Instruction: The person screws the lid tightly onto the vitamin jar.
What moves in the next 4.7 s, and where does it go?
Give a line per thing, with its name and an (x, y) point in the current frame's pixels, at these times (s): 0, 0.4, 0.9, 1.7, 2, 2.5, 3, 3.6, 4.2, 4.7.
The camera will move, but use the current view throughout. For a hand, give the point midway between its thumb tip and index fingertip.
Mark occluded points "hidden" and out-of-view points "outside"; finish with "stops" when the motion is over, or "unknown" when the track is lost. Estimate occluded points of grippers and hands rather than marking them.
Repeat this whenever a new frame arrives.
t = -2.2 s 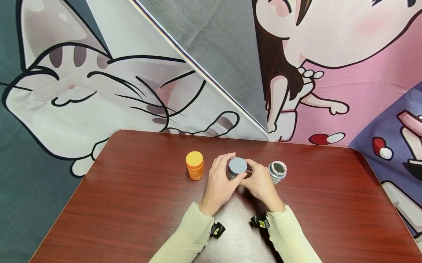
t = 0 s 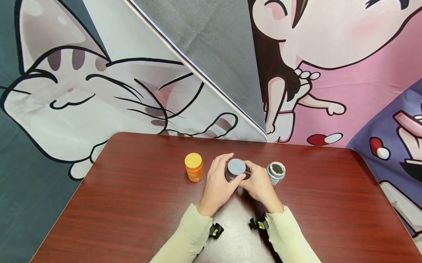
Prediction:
gray-blue jar lid with orange interior: hidden hidden hidden (273, 218) (273, 218) (273, 218) (274, 219) (268, 211) (273, 186) (281, 170)
left hand: (239, 165) (239, 166) (238, 165) (247, 171) (261, 185) (273, 206) (276, 219) (270, 212) (278, 188) (285, 171)
right hand: (236, 173) (236, 173) (235, 173) (260, 164) (273, 161) (275, 168) (273, 170) (273, 172) (276, 172) (278, 171)

